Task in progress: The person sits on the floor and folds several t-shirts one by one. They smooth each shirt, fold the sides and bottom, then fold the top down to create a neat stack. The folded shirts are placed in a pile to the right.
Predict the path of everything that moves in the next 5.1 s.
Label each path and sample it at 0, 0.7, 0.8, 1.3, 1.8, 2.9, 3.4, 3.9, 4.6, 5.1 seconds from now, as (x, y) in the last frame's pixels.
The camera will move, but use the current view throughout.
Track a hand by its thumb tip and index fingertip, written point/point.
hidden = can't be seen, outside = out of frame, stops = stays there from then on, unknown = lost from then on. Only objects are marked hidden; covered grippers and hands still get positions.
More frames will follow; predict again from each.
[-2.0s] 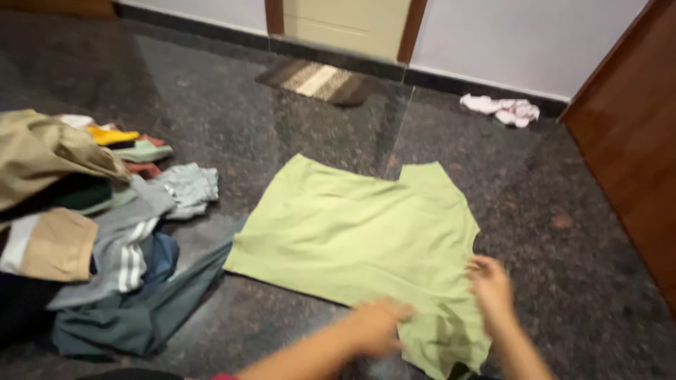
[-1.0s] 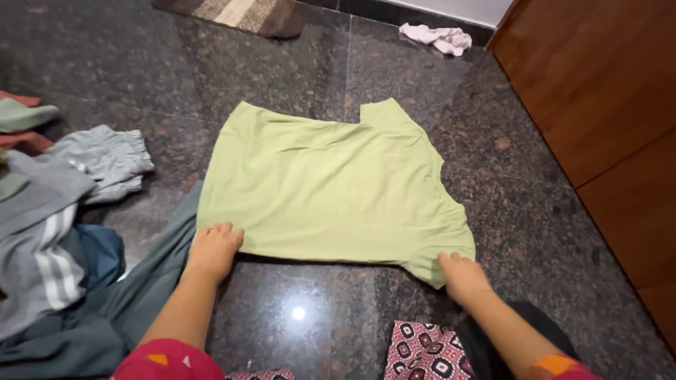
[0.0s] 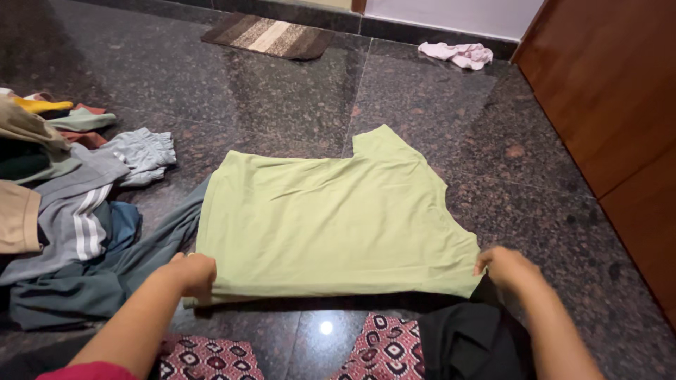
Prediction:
light green t-shirt: (336, 227) (326, 216) (326, 214) (325, 212) (327, 221) (334, 222) (326, 227) (312, 228) (305, 222) (310, 227)
left hand: (200, 301)/(201, 292) (220, 249)/(192, 248) (219, 254)/(194, 261) (204, 239)/(189, 232) (181, 247)/(172, 239) (224, 248)/(205, 228) (236, 158)/(240, 147) (223, 157)/(213, 155) (216, 152)/(206, 153) (190, 149)/(189, 137)
right hand: (494, 272)/(478, 271) (466, 249)/(483, 238) (458, 250)/(476, 246) (470, 239)/(475, 238) (476, 241)/(480, 228) (426, 245)/(436, 242) (378, 166)/(375, 155) (384, 176)/(382, 147) (385, 176)/(391, 148) (386, 177)/(394, 149)

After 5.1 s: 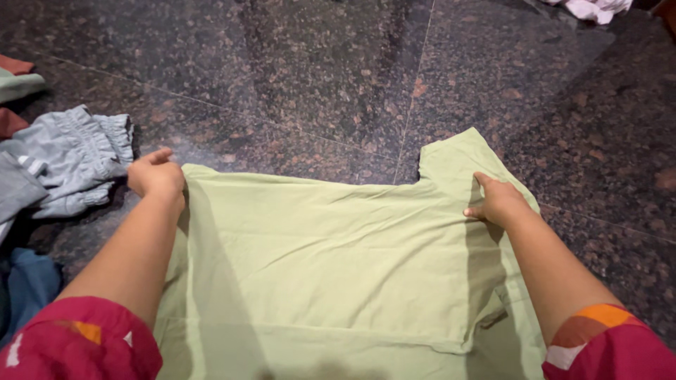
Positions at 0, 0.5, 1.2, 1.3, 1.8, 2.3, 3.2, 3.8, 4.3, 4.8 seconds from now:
light green t-shirt: (343, 274) (342, 267) (353, 266) (355, 272) (355, 300) (355, 299) (355, 299) (357, 295) stops
left hand: (170, 162)/(169, 142) (238, 186)/(239, 159) (214, 166)/(216, 164) (203, 177)/(210, 169) (182, 267)/(197, 253) (272, 264)/(280, 238) (315, 269)/(318, 251) (195, 246)/(172, 244) (171, 228)/(160, 215) (175, 207)/(150, 199)
right hand: (463, 217)/(477, 171) (470, 192)/(464, 138) (502, 184)/(493, 163) (517, 190)/(505, 170) (551, 310)/(542, 288) (554, 305)/(559, 300) (525, 302)/(539, 284) (443, 290)/(443, 272) (438, 293)/(441, 263) (427, 287)/(426, 272)

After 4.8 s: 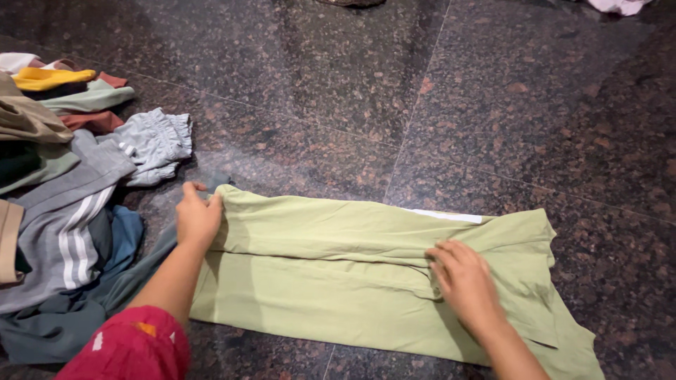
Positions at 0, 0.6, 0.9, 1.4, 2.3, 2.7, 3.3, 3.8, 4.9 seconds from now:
light green t-shirt: (375, 274) (375, 276) (370, 274) (373, 273) (364, 277) (349, 272) (342, 235) (344, 254) (346, 251)
left hand: (219, 193)/(200, 186) (212, 198)/(226, 191) (213, 204)/(198, 186) (312, 242)/(302, 212) (254, 216)/(237, 189) (379, 209)/(385, 177) (524, 226)/(536, 224) (498, 227)/(511, 208) (461, 208)/(458, 196)
right hand: (433, 266)/(432, 253) (431, 274)/(422, 260) (429, 274)/(420, 258) (438, 258)/(436, 239) (475, 265)/(512, 237) (507, 294)/(527, 299) (491, 294)/(508, 303) (495, 302)/(493, 302) (490, 242)/(484, 216)

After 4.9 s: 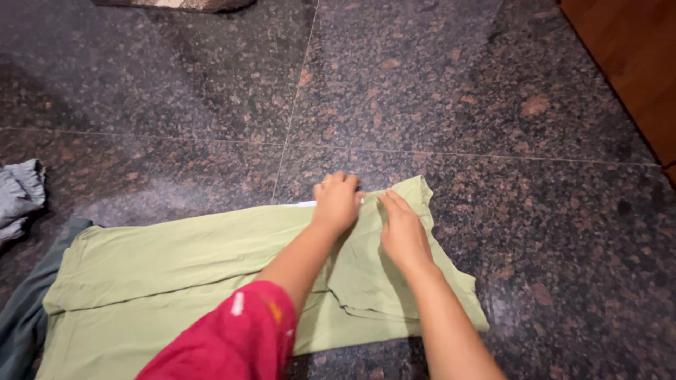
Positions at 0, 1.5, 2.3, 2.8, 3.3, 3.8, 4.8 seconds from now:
light green t-shirt: (254, 269) (288, 270) (257, 253) (298, 258) (305, 254) (329, 240) (355, 252)
left hand: (363, 193)/(358, 182) (174, 292)/(151, 264) (119, 284)/(83, 291) (135, 256)/(130, 271) (137, 242)/(135, 235) (380, 199)/(367, 190) (317, 268)/(309, 238)
right hand: (393, 221)/(383, 197) (328, 286)/(325, 248) (246, 323)/(213, 265) (240, 339)/(208, 269) (244, 284)/(256, 252) (439, 208)/(410, 212) (437, 250)/(437, 250)

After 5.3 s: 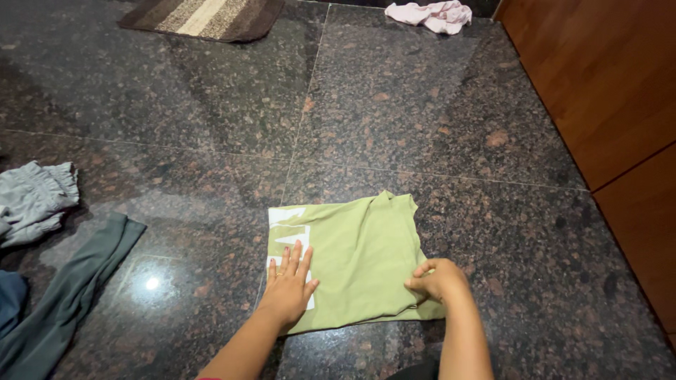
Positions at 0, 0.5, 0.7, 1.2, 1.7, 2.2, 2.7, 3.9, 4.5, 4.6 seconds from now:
light green t-shirt: (349, 264) (350, 263) (349, 263) (347, 261) (346, 263) (349, 263) (348, 267) (351, 261) (363, 281) (354, 300)
right hand: (408, 283)/(422, 277) (407, 286)/(419, 282) (409, 288)/(423, 281) (402, 288)/(411, 273) (403, 288)/(416, 282) (437, 283)/(447, 280) (385, 217)/(400, 217) (380, 282)/(385, 281) (293, 286)/(308, 274) (271, 294)/(300, 274)

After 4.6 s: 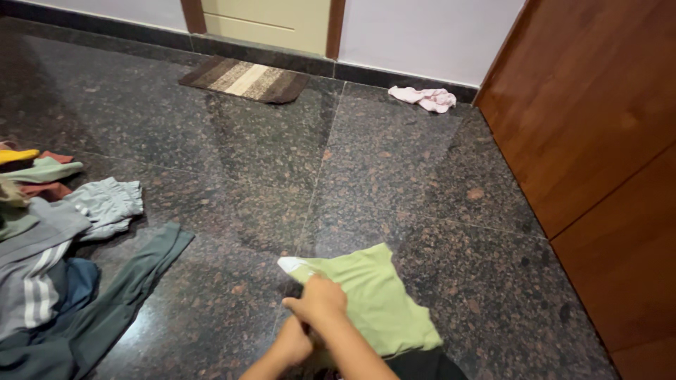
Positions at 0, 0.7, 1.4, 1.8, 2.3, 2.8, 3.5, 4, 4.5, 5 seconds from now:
light green t-shirt: (364, 301) (429, 212) (533, 348) (547, 356) (547, 356) (547, 356) hidden hidden hidden hidden
yellow garment: (18, 156) (18, 156) (18, 156) (18, 156) (18, 156) (18, 156) (18, 156) outside outside outside
left hand: (328, 328)/(327, 304) (384, 218)/(394, 214) outside/(499, 366) outside/(485, 354) (431, 345)/(440, 310) (227, 292)/(220, 264) outside outside outside outside
right hand: (293, 300)/(317, 286) (462, 166)/(452, 162) outside outside/(529, 349) (493, 367)/(530, 359) (244, 262)/(251, 247) outside outside/(2, 325) outside/(10, 327) outside/(20, 330)

